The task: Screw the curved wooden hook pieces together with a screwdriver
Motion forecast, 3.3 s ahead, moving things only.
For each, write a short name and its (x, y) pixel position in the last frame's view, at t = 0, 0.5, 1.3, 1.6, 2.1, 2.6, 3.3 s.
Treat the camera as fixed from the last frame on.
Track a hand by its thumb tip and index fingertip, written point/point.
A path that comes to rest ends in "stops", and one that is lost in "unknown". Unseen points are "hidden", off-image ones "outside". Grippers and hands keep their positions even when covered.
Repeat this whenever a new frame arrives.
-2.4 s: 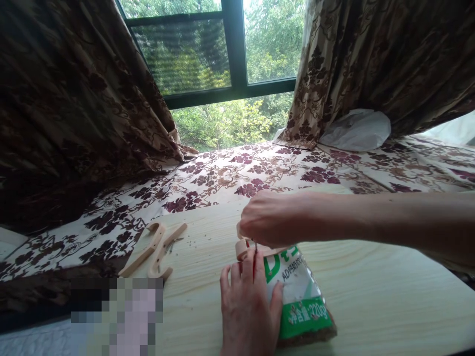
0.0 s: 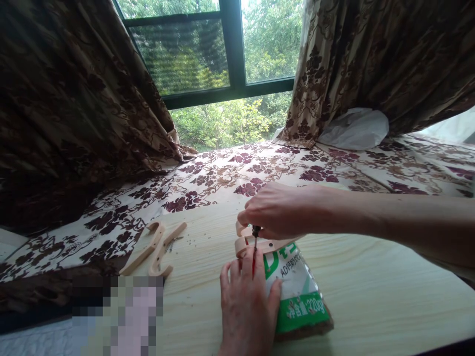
right hand: (261, 225)/(254, 229) (256, 229)/(254, 232) (259, 228)/(258, 234) (257, 228)/(250, 232) (257, 229)/(261, 233) (257, 227)/(263, 232) (259, 229)/(258, 230)

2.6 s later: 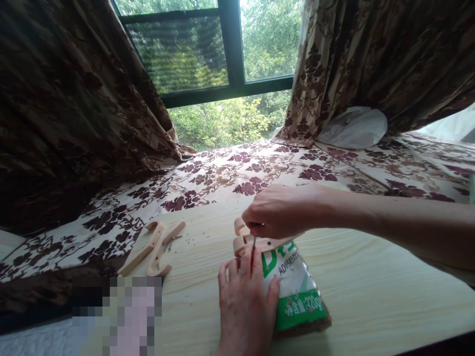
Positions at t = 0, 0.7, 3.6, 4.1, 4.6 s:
small screwdriver with black and green handle: (255, 233) (254, 229) (259, 220) (255, 220) (256, 217)
right hand: (255, 226)/(261, 231) (257, 227)/(256, 229) (256, 214)/(261, 216) (251, 218)/(256, 219) (248, 217)/(256, 218)

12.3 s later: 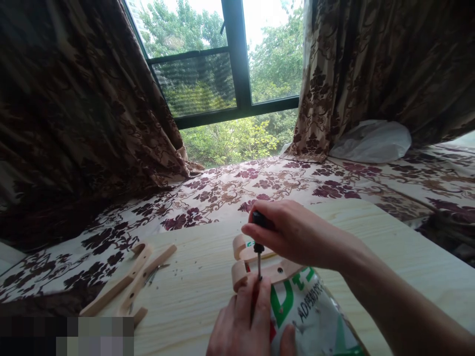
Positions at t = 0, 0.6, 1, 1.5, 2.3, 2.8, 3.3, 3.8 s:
small screwdriver with black and green handle: (258, 240) (259, 245) (258, 241) (259, 242) (257, 249) stops
right hand: (244, 231)/(258, 234) (245, 237)/(253, 235) (243, 230)/(255, 231) (243, 227)/(256, 231) (246, 246)/(261, 252) (247, 250)/(253, 252) (247, 246)/(263, 250) (251, 252)/(263, 255)

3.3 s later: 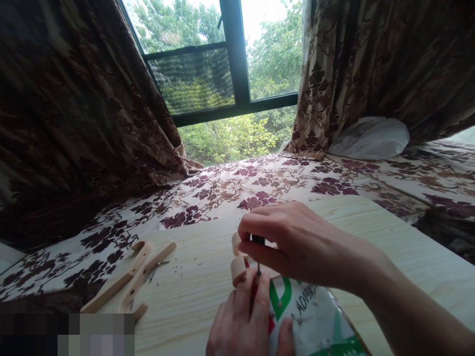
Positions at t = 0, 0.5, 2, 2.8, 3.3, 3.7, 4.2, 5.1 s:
right hand: (245, 242)/(261, 246) (250, 247)/(261, 251) (245, 247)/(253, 247) (246, 230)/(256, 230) (247, 232)/(257, 233) (247, 225)/(259, 230) (244, 225)/(258, 229) (247, 237)/(258, 241)

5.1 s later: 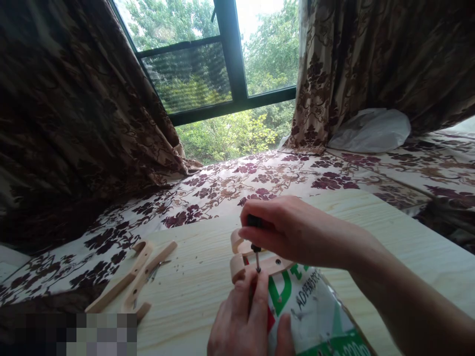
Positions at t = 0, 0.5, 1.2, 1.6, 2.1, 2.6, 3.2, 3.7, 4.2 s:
right hand: (244, 234)/(255, 239) (242, 237)/(254, 243) (245, 230)/(256, 234) (245, 216)/(259, 224) (243, 225)/(263, 232) (245, 228)/(259, 232) (245, 227)/(251, 233) (248, 241)/(250, 241) (247, 230)/(252, 228)

